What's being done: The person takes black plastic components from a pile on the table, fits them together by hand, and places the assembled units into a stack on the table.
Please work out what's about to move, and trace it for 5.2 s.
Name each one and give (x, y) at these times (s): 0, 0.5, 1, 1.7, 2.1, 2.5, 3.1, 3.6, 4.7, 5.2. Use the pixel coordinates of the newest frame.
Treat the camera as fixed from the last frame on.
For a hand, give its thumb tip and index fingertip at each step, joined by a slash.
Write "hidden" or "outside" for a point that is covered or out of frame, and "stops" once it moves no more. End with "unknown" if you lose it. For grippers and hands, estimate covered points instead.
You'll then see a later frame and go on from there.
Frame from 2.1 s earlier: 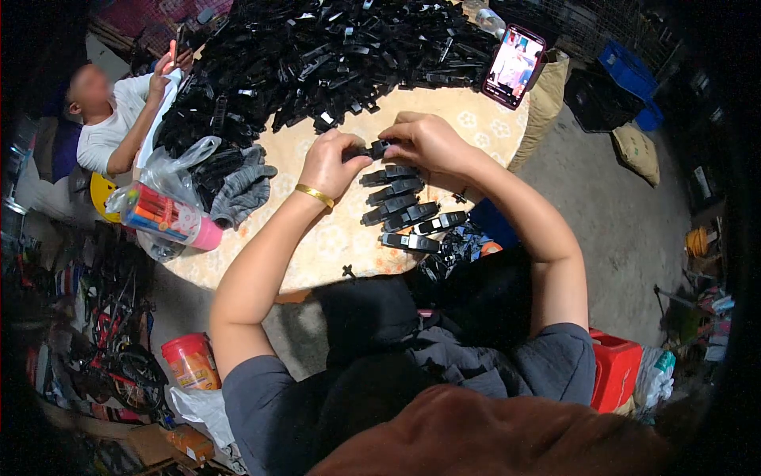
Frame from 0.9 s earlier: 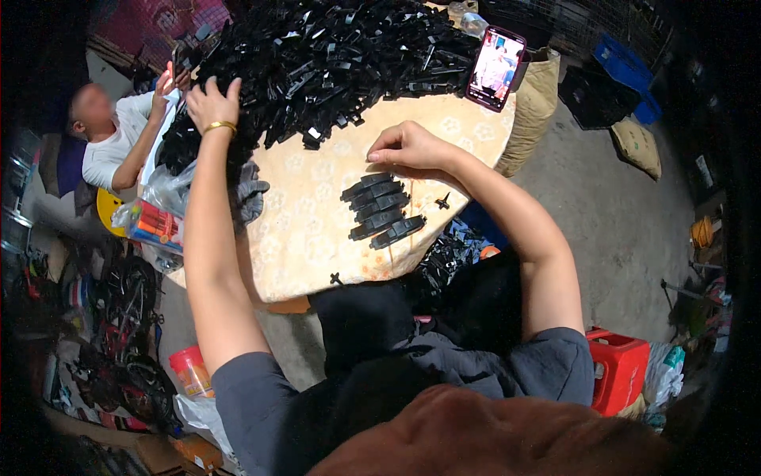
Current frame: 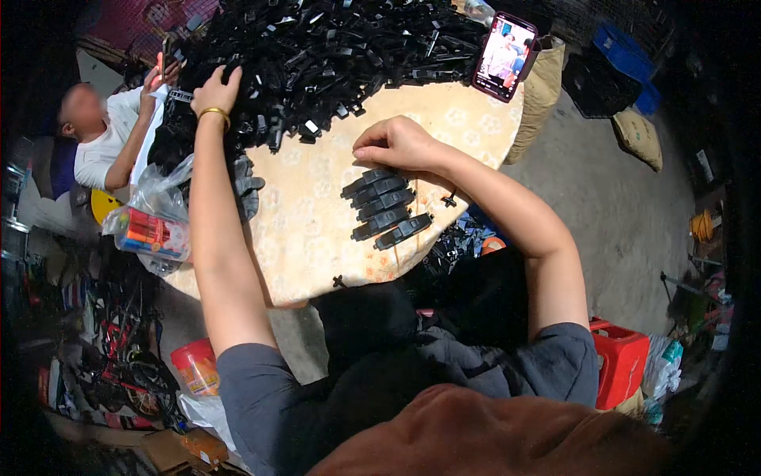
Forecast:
black plastic buckle assembly: hidden hidden hidden (370, 169) (354, 166) (351, 167) (336, 177) (366, 190) (380, 215) (380, 215)
black plastic buckle assembly: hidden hidden hidden hidden hidden hidden hidden hidden (354, 159) (364, 185)
small black plastic clip: hidden hidden hidden (389, 116) (393, 155) (395, 156) (378, 166) (392, 171) hidden hidden
small black plastic clip: hidden hidden hidden hidden hidden hidden (401, 124) (401, 124) (406, 125) (403, 158)
left hand: (241, 69)/(222, 66) (288, 70)/(268, 65) (313, 97)/(300, 80) (365, 166)/(365, 150) (346, 151)/(344, 149) (349, 152)/(345, 149) (324, 172)/(357, 165) (379, 188)/(372, 173) (349, 159)/(346, 153) (369, 168)/(381, 151)
right hand: (359, 157)/(359, 151) (365, 135)/(363, 114) (364, 119)/(373, 107) (393, 121)/(397, 115) (398, 142)/(394, 140) (400, 164)/(393, 148) (379, 178)/(375, 165) (399, 178)/(392, 160) (405, 130)/(395, 110) (408, 168)/(403, 150)

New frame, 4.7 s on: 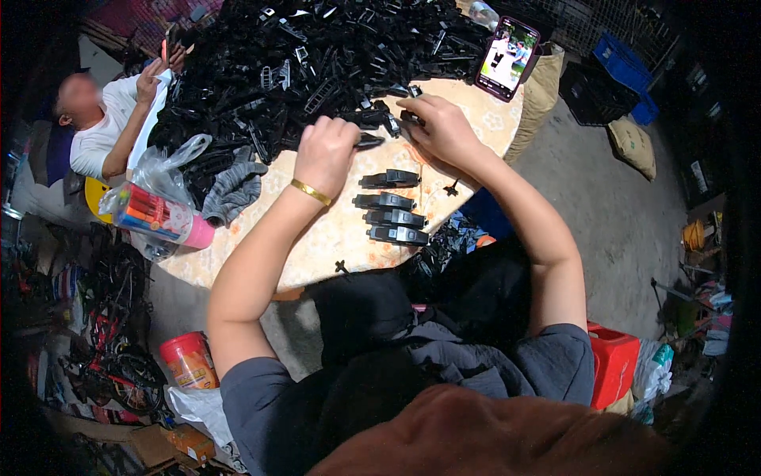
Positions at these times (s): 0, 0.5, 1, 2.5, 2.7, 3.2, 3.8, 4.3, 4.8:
black plastic buckle assembly: (367, 140) (377, 164) (382, 161) (393, 220) stops
black plastic buckle assembly: hidden hidden hidden (385, 161) (380, 158) (384, 159) (392, 202) stops
small black plastic clip: (411, 118) (407, 149) (396, 156) hidden hidden hidden hidden hidden hidden
left hand: (354, 148)/(352, 141) (375, 157)/(387, 140) (374, 172)/(371, 155) (373, 169)/(375, 154) (372, 168)/(371, 153) (381, 170)/(374, 158) (297, 127)/(310, 118) (370, 157)/(372, 147) (379, 175)/(370, 164)
right hand: (410, 123)/(401, 103) (411, 159)/(407, 141) (405, 167)/(400, 150) (405, 124)/(405, 122) (399, 161)/(396, 145) (401, 163)/(397, 148) (368, 139)/(363, 130) (400, 143)/(394, 136) (410, 152)/(409, 137)

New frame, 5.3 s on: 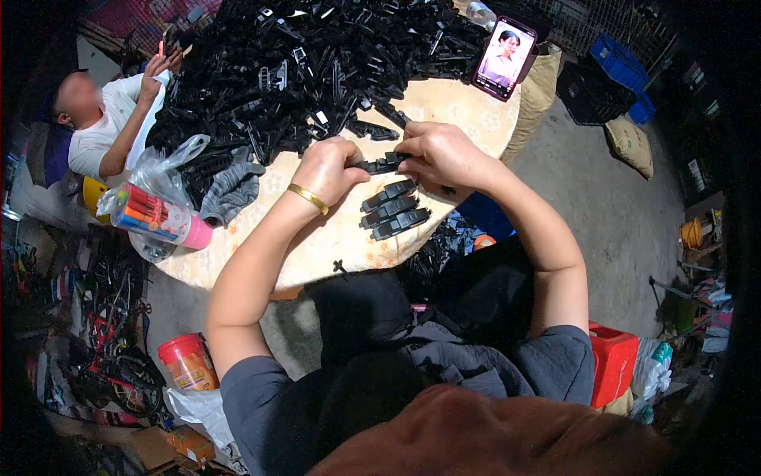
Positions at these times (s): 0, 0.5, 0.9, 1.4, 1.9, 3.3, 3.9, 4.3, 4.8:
black plastic buckle assembly: (379, 164) (385, 190) stops
black plastic buckle assembly: (372, 130) (372, 130) (373, 136) (368, 151) (375, 158) (389, 182) stops
black plastic buckle assembly: hidden hidden hidden hidden hidden (369, 154) (381, 157) (396, 172) (394, 180)
left hand: (364, 176)/(354, 163) (376, 176)/(369, 164) (366, 141)/(372, 116) (380, 150)/(366, 134) (365, 170)/(357, 155) (364, 159)/(360, 146) (367, 162)/(362, 153) (380, 165)/(372, 162) (369, 143)/(371, 126)
right hand: (408, 167)/(401, 151) (391, 139)/(393, 135) (400, 95)/(391, 81) (407, 117)/(398, 105) (398, 164)/(394, 146) (390, 145)/(382, 124) (396, 160)/(389, 143) (397, 125)/(400, 112) (408, 103)/(397, 91)

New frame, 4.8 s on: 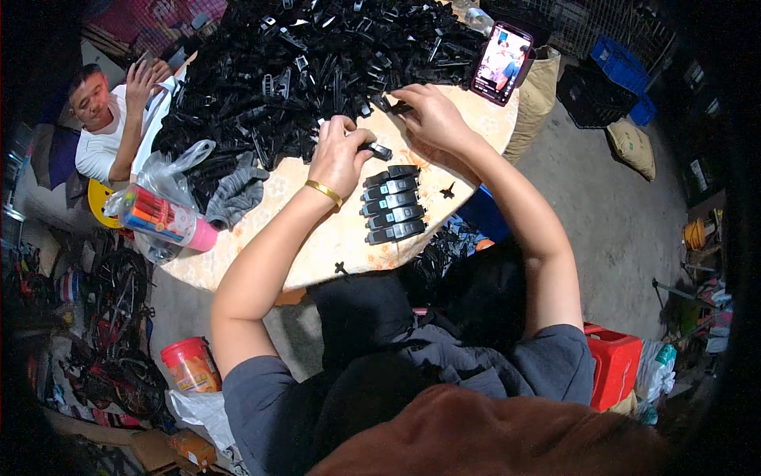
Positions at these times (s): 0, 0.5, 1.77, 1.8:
black plastic buckle assembly: (376, 149) (371, 160) (388, 176) (388, 176)
left hand: (370, 149)/(371, 132) (369, 171)/(357, 158) (341, 155)/(327, 143) (329, 146)/(313, 134)
right hand: (407, 109)/(397, 98) (390, 136)/(381, 130) (400, 121)/(398, 106) (405, 105)/(403, 88)

